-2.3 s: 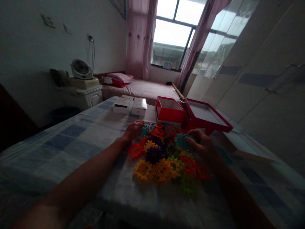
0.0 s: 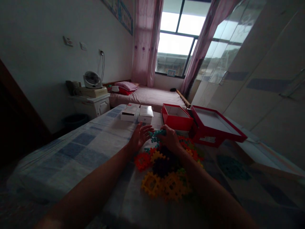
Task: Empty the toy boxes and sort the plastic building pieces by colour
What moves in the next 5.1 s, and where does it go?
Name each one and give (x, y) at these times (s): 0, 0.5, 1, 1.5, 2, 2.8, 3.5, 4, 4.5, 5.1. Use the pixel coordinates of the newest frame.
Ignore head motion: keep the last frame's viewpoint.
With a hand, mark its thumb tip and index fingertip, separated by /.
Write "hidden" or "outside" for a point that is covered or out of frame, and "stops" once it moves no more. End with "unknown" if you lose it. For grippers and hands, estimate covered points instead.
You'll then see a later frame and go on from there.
bunch of teal building pieces: (156, 135) (204, 134) (227, 159) (227, 159) hidden hidden hidden hidden hidden hidden
teal building piece: hidden hidden hidden (154, 143) (157, 137) (151, 136) (146, 130) (153, 138) (155, 136) (160, 132)
bunch of teal building pieces: hidden hidden hidden (179, 142) (183, 140) (175, 155) (159, 140) (167, 140) (175, 148) (175, 140)
left hand: (143, 122)/(152, 127) (157, 146)/(156, 145) (151, 151)/(151, 150) (151, 146)/(151, 145) (160, 143)/(160, 139) (157, 142)/(157, 134) (155, 132)/(156, 132) (159, 140)/(160, 139) (162, 143)/(163, 140) (170, 135)/(170, 133)
right hand: (158, 135)/(160, 132) (204, 132)/(204, 134) (232, 151)/(236, 145) (183, 143)/(183, 143) (185, 142)/(182, 141) (176, 158)/(173, 155) (161, 138)/(159, 139) (169, 135)/(167, 137) (178, 145)/(175, 147) (180, 141)/(177, 141)

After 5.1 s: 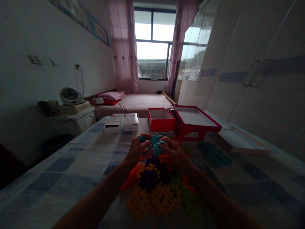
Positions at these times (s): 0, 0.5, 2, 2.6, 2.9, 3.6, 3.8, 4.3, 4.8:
teal building piece: (142, 139) (152, 146) (227, 138) hidden hidden hidden hidden hidden hidden
bunch of teal building pieces: (157, 144) (157, 146) (227, 139) hidden hidden hidden hidden hidden hidden
teal building piece: hidden hidden (163, 137) (163, 137) (161, 136) (193, 141) (210, 148) hidden hidden
right hand: (161, 144)/(159, 144) (159, 147)/(159, 133) (229, 140)/(227, 135) (191, 142)/(187, 137) (164, 138)/(164, 138) (197, 138)/(194, 136) (217, 144)/(215, 141) (191, 153)/(186, 148) (178, 153)/(177, 148)

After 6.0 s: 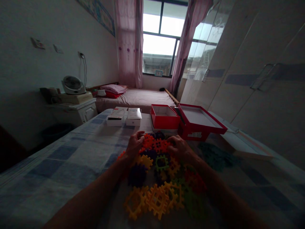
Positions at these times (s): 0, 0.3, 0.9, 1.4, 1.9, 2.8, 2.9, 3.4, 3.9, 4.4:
orange lattice building piece: (162, 146) (168, 140) (161, 142) (196, 144) (259, 182) (262, 184) stops
orange building piece: (147, 142) (148, 141) (158, 141) (193, 143) (256, 180) stops
orange frame building piece: hidden hidden hidden (149, 146) (149, 146) (147, 143) (147, 142) (145, 145) (138, 145) (142, 146)
bunch of orange building pieces: hidden hidden hidden hidden (184, 141) (180, 141) (179, 140) (194, 150) (185, 145) (199, 143)
left hand: (146, 137)/(146, 133) (148, 138)/(147, 133) (155, 142)/(159, 137) (151, 134)/(155, 135) (149, 133)/(152, 137) (149, 145)/(149, 138) (147, 142)/(147, 135) (143, 143)/(144, 139) (140, 137)/(141, 133) (145, 144)/(141, 142)
right hand: (170, 146)/(167, 142) (174, 142)/(172, 139) (167, 145)/(165, 141) (206, 149)/(202, 144) (269, 182)/(266, 181) (176, 141)/(180, 144) (175, 142)/(178, 142) (192, 154)/(193, 155) (181, 151)/(180, 146) (201, 143)/(198, 141)

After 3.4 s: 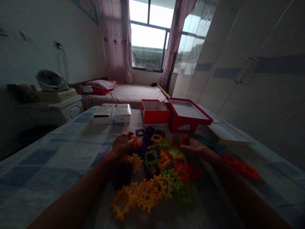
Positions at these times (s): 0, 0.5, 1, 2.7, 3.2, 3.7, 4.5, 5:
orange frame building piece: (134, 141) (127, 142) (131, 143) (131, 133) (145, 132) (148, 132) (234, 160) (239, 161)
bunch of orange building pieces: (182, 142) (174, 138) (186, 135) (194, 160) (147, 134) (148, 133) (235, 161) (237, 159)
left hand: (133, 139)/(134, 135) (129, 134)/(130, 130) (134, 141)/(130, 139) (134, 135)/(133, 131) unknown
right hand: (181, 146)/(183, 147) (171, 144)/(170, 140) (189, 135)/(187, 133) (195, 161)/(191, 153) (146, 134)/(144, 133) (147, 134)/(145, 126) (240, 158)/(237, 150) (193, 158)/(186, 149)

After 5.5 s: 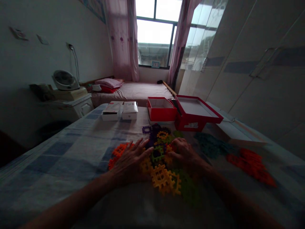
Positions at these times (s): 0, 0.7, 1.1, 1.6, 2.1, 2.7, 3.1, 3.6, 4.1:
small orange building piece: (169, 150) (175, 142) (157, 138) (158, 138) (149, 139) (150, 137) (155, 140) (150, 138) (151, 139)
bunch of orange building pieces: (121, 151) (121, 151) (129, 145) (125, 152) (127, 150) (124, 152) (123, 136) (125, 137) (127, 138)
left hand: (150, 179)/(154, 150) (125, 154)/(127, 142) (134, 144)/(138, 136) (132, 142)/(133, 139) (127, 151)/(127, 149) (125, 154)/(125, 150) (128, 131)/(127, 134) (131, 132)/(130, 135) (133, 133)/(132, 136)
right hand: (170, 152)/(171, 148) (179, 139)/(178, 140) (163, 138)/(161, 138) (160, 136)/(158, 138) (151, 135)/(149, 136) (150, 139)/(149, 138) (157, 138)/(156, 138) (154, 143)/(152, 144) (153, 141)/(153, 141)

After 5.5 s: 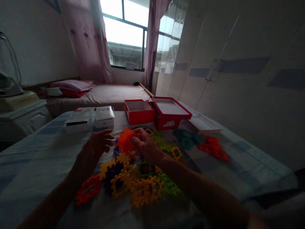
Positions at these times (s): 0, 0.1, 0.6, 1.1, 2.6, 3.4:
small orange building piece: (126, 141) (145, 138) (213, 141) hidden hidden hidden
bunch of orange building pieces: (125, 141) (144, 139) (213, 143) (210, 145) stops
orange square frame piece: (89, 190) (89, 190) (89, 190) (87, 191) (116, 161) (112, 158)
small yellow building piece: (107, 168) (107, 168) (107, 168) (107, 168) (117, 156) (110, 156)
left hand: (97, 133)/(111, 133) (98, 133)/(111, 134) (104, 134)/(112, 137) (98, 186)/(102, 167) (117, 164)/(116, 161) (112, 161)/(114, 158)
right hand: (132, 138)/(132, 135) (147, 134)/(147, 130) (216, 138)/(213, 135) (207, 137)/(205, 132) (152, 138)/(152, 130) (151, 138)/(145, 139)

